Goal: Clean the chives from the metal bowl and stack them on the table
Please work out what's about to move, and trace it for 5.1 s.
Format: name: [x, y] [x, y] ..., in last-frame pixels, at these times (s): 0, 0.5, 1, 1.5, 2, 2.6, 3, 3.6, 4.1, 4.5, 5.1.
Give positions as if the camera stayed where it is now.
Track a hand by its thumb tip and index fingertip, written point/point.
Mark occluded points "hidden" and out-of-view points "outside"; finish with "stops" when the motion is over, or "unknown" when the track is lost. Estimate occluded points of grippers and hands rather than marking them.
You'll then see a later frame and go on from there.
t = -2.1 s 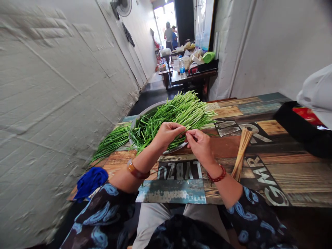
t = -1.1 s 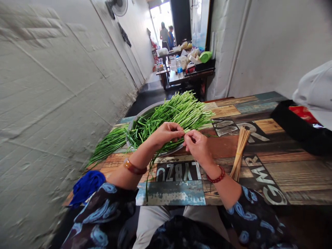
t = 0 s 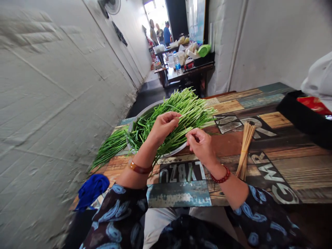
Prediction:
left hand: [181, 121]/[182, 119] [182, 126]/[183, 127] [183, 126]/[184, 126] [183, 127]/[184, 127] [183, 127]/[183, 127] [183, 128]/[182, 130] [182, 127]/[180, 130] [183, 128]/[180, 130] [183, 129]/[180, 132] [184, 131]/[182, 133] [185, 129]/[182, 135]

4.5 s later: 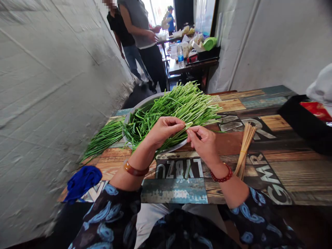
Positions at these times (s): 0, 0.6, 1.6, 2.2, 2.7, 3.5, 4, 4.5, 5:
left hand: [187, 127]/[185, 129] [189, 125]/[184, 130] [182, 119]/[183, 119] [183, 118]/[180, 119] [183, 120]/[182, 122] [184, 120]/[180, 122] stops

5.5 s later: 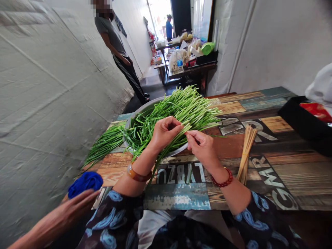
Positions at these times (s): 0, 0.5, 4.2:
small bunch of chives on a skewer: [170, 142] [168, 144] [133, 217]
left hand: [183, 127]/[180, 129] [184, 128]/[183, 127] [109, 243]/[141, 210]
right hand: [187, 135]/[183, 137] [187, 135]/[183, 138] [153, 206]/[157, 202]

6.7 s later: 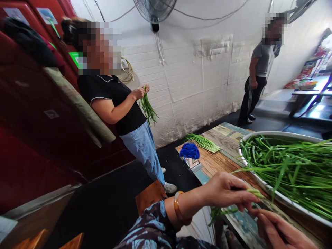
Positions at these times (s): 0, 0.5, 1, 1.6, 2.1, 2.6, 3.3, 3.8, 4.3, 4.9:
small bunch of chives on a skewer: [239, 201] [240, 199] [240, 197] [241, 197] [239, 195] [236, 195] [234, 198] [235, 200] [242, 188] [260, 164]
left hand: [264, 205]/[260, 207] [264, 205]/[261, 206] [266, 203]/[260, 207] [265, 199]/[258, 207] [267, 196]/[257, 205] [262, 197]/[255, 206] [261, 191]/[250, 201] [269, 196]/[256, 205] [253, 195]/[242, 201] [272, 170]/[261, 172]

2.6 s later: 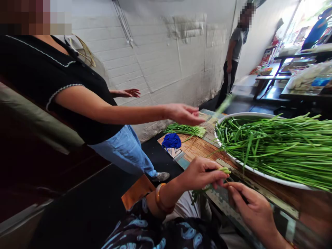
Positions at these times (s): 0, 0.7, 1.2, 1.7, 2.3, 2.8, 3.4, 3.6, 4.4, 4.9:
small bunch of chives on a skewer: [213, 178] [211, 181] [211, 183] [217, 171] [231, 146] [231, 169] [222, 208] [217, 216] [256, 204] [262, 182]
left hand: [233, 177]/[228, 184] [231, 171]/[224, 181] [238, 174]/[228, 183] [226, 175]/[217, 182] [240, 149]/[232, 152] [250, 173]/[253, 166] [267, 230]/[257, 221] [266, 237]/[256, 230] [320, 225]/[289, 228] [313, 189]/[292, 194]
right hand: [229, 189]/[224, 189] [231, 182]/[222, 185] [233, 182]/[222, 182] [245, 175]/[232, 175] [279, 163]/[260, 162] [268, 193]/[254, 186] outside/[265, 228] outside/[268, 241] [309, 230]/[293, 226] [307, 197]/[291, 193]

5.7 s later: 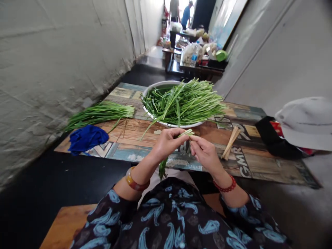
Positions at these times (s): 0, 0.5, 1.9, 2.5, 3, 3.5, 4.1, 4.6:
small bunch of chives on a skewer: [174, 144] [181, 138] [187, 136] [190, 127] [188, 125] [194, 125] stops
left hand: [191, 135]/[188, 141] [199, 125]/[194, 136] [198, 56]/[199, 56] [204, 102]/[199, 107] [204, 106]/[198, 108] [205, 109]/[200, 111] [206, 109]/[200, 111] [207, 112]/[202, 112]
right hand: [191, 142]/[184, 139] [196, 130]/[194, 135] [205, 121]/[200, 125] [205, 115]/[202, 118] [204, 117]/[201, 120] stops

